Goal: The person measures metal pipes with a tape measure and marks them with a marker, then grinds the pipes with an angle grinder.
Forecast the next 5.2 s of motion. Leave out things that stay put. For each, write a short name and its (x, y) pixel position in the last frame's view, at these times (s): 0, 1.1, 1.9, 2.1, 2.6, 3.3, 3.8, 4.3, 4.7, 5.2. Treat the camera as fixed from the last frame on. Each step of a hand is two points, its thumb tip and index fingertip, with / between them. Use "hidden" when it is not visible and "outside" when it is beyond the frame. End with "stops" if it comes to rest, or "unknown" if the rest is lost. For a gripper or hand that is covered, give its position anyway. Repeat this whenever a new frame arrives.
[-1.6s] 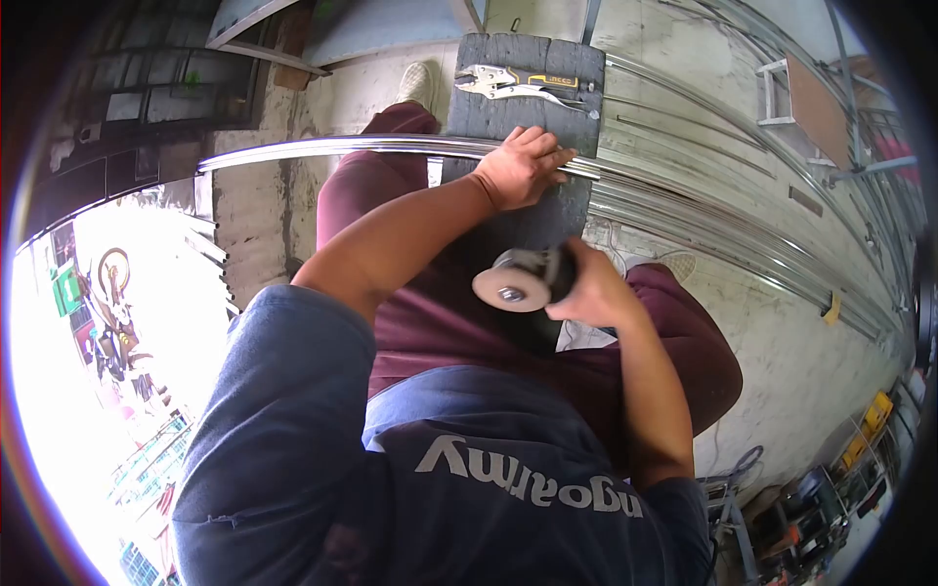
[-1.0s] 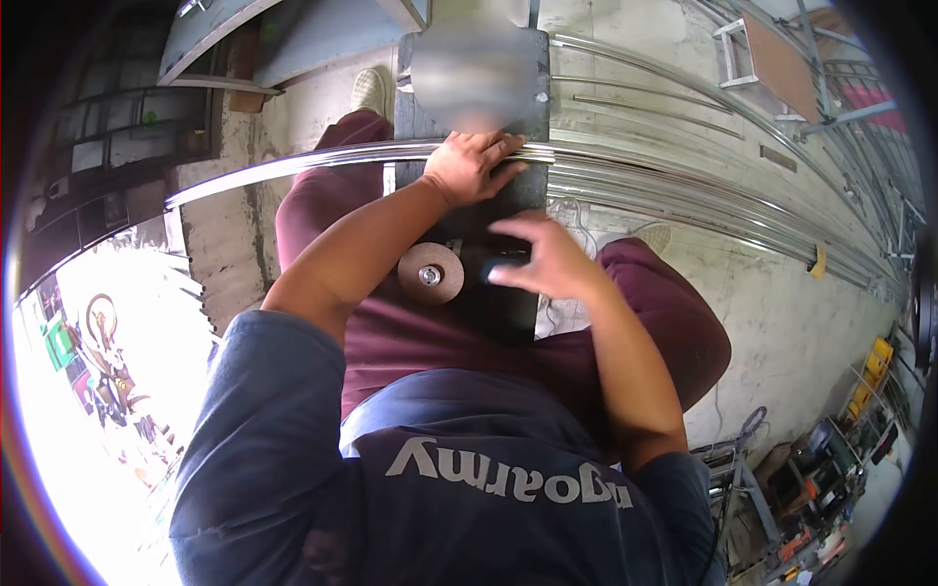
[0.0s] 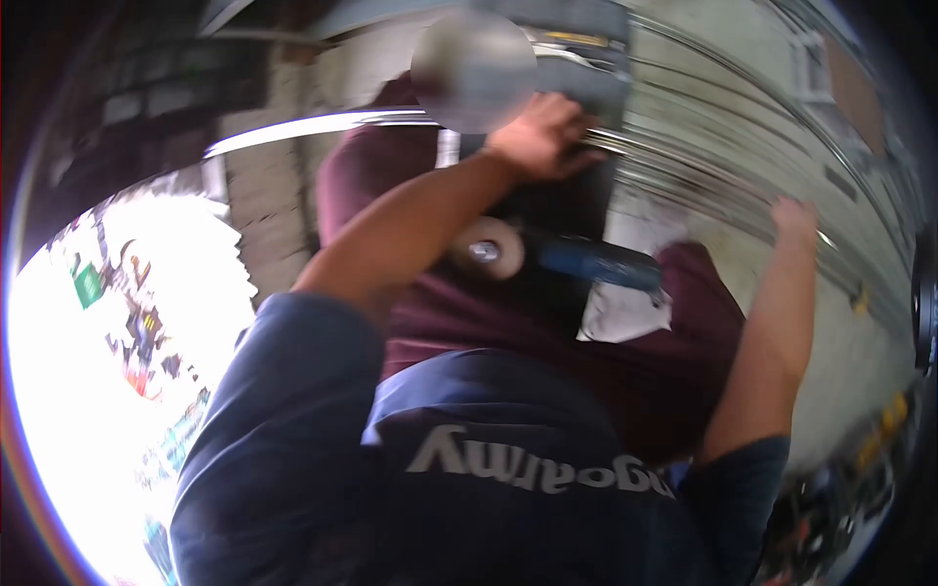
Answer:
blue angle grinder: (564, 258) (564, 258) (564, 258) (561, 258) (732, 274) (673, 268) (655, 262) (652, 258) stops
shiny steel pipe: (366, 114) (408, 112) (417, 112) (428, 113) (426, 114) (414, 114) stops
shiny steel pipe: (366, 123) (415, 121) (415, 121) (425, 123) (424, 125) (412, 125) stops
right hand: (789, 205)/(788, 201) (790, 198)/(784, 188) (579, 255)/(600, 214) (574, 270)/(576, 241) (733, 266)/(730, 227) (692, 241)/(686, 219) (682, 219)/(680, 207) (660, 210)/(666, 204) stops

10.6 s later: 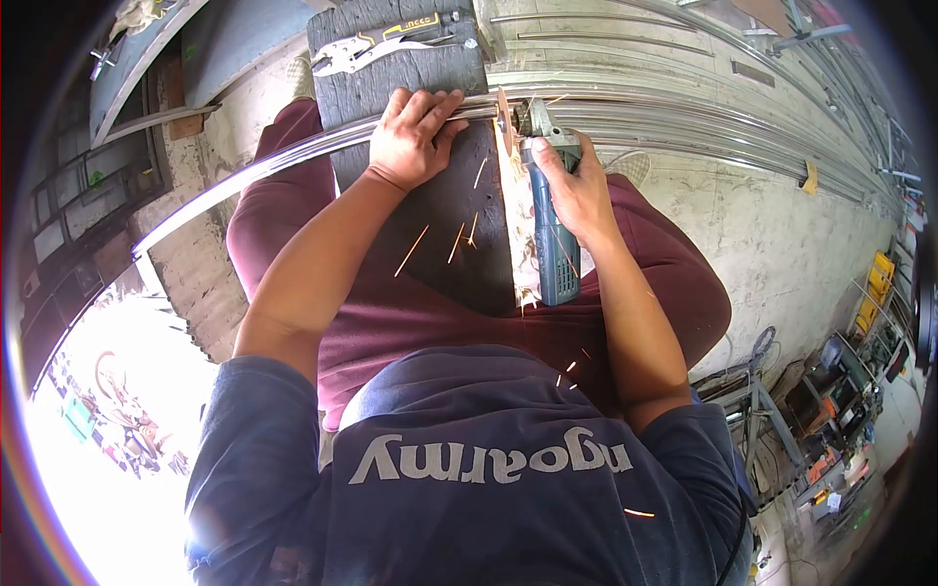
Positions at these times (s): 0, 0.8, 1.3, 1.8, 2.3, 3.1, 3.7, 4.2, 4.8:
blue angle grinder: (550, 196) (551, 195) (549, 196) (549, 196) (549, 195) (550, 175) (608, 168) (608, 190) (574, 209)
shiny steel pipe: (293, 145) (293, 144) (292, 145) (292, 144) (293, 144) (290, 147) (302, 145) (292, 158) (286, 198)
shiny steel pipe: (293, 155) (293, 155) (292, 155) (292, 155) (293, 154) (290, 157) (301, 155) (294, 168) (289, 212)
right hand: (535, 144)/(555, 140) (537, 139)/(547, 140) (535, 141)/(547, 146) (535, 140)/(546, 146) (535, 137)/(547, 145) (537, 115)/(545, 125) (588, 129)/(601, 115) (585, 177)/(596, 148) (551, 206)/(581, 175)

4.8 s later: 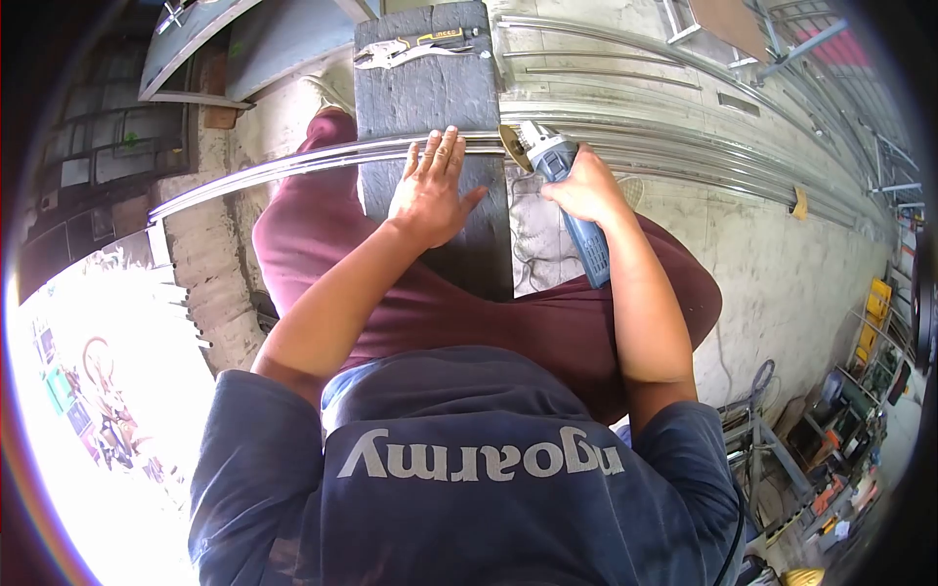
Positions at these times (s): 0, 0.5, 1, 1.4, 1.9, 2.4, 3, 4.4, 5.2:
blue angle grinder: (569, 193) (546, 160) (597, 157) (631, 151) (710, 184) (706, 177) (696, 183) (581, 174) (652, 168)
shiny steel pipe: (317, 154) (333, 116) (319, 119) hidden (62, 167) (84, 174) (458, 69) (384, 79) (334, 148)
left hand: (478, 189)/(459, 136) (478, 106)/(454, 61) (326, 127)/(302, 109) unknown
right hand: (547, 187)/(574, 166) (528, 151)/(569, 133) (579, 140)/(610, 126) (616, 123)/(621, 122) (707, 153)/(711, 155) (703, 153)/(705, 156) (696, 154)/(698, 156) (569, 156)/(600, 135) (667, 115)/(643, 119)

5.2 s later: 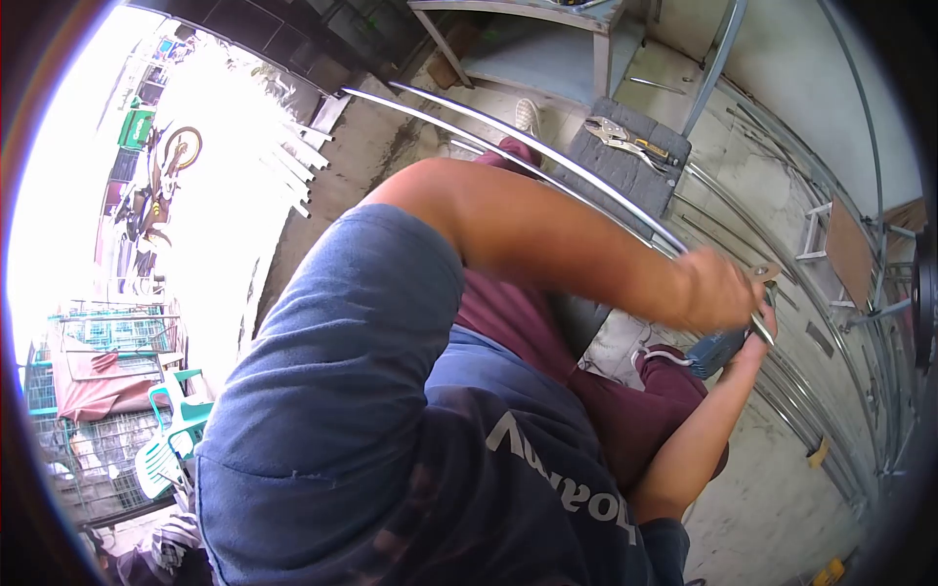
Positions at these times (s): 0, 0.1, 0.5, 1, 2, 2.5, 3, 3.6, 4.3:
blue angle grinder: (733, 334) (752, 305) (730, 320) (683, 306) (592, 269) (594, 266) (600, 276) stops
shiny steel pipe: (564, 164) (541, 183) (357, 197) (289, 233) hidden hidden hidden hidden hidden
left hand: (718, 303)/(727, 285) (716, 348)/(732, 325) (467, 286)/(476, 281) (325, 262)/(326, 263) (304, 206)/(284, 198) (339, 269)/(329, 243) (440, 236)/(447, 206) (462, 217)/(466, 191) (683, 254)/(683, 255)
right hand: (764, 300)/(746, 295) (762, 300)/(747, 301) (746, 288)/(735, 297) (690, 280)/(680, 283) (582, 284)/(609, 265) (592, 306)/(626, 268) (789, 332)/(798, 332) (750, 291)/(759, 281) (777, 267)/(807, 260)

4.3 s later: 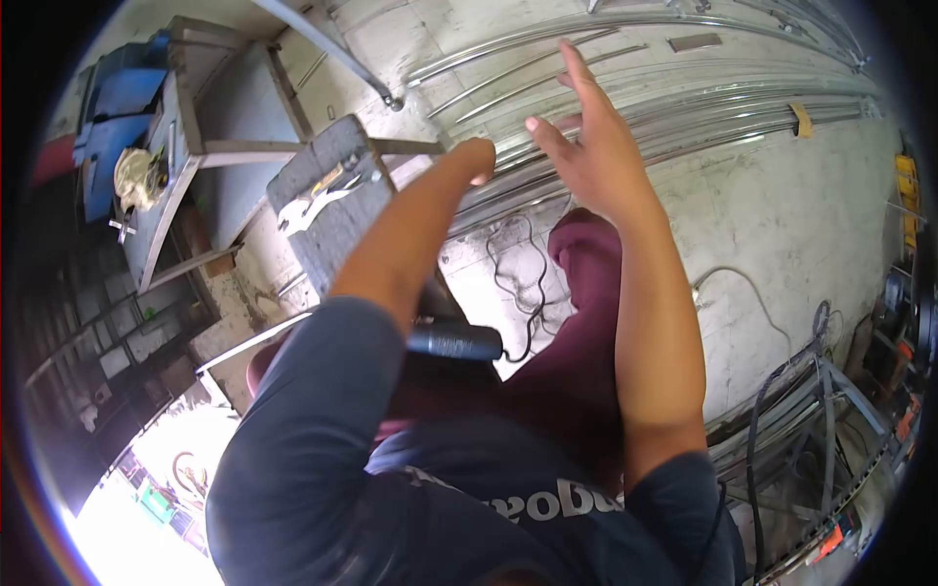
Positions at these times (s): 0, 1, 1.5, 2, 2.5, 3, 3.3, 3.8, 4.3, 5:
blue angle grinder: (432, 340) (432, 340) (432, 340) (432, 340) (432, 340) (398, 334) (404, 368) (408, 442) (410, 449) (462, 438)
long shiny steel pipe: (630, 117) (647, 103) (735, 178) (776, 304) (778, 298) (751, 372) (751, 351) (795, 301) (835, 252) (830, 231)
left hand: (479, 173)/(482, 169) (489, 194)/(488, 182) (511, 172)/(491, 163) (513, 263)/(478, 247) (601, 260)/(509, 256) (653, 285)/(545, 344) (649, 309)/(560, 387) (658, 267)/(593, 324) (739, 264)/(701, 312) (751, 266)/(695, 319)
right hand: (536, 127)/(565, 57) (562, 174)/(577, 134) (574, 189)/(590, 179) (660, 170)/(637, 107) (678, 169)/(610, 154) (428, 354)/(424, 322) (402, 376)/(406, 366) (393, 446)/(364, 375) (401, 459)/(370, 339) (424, 441)/(444, 337)

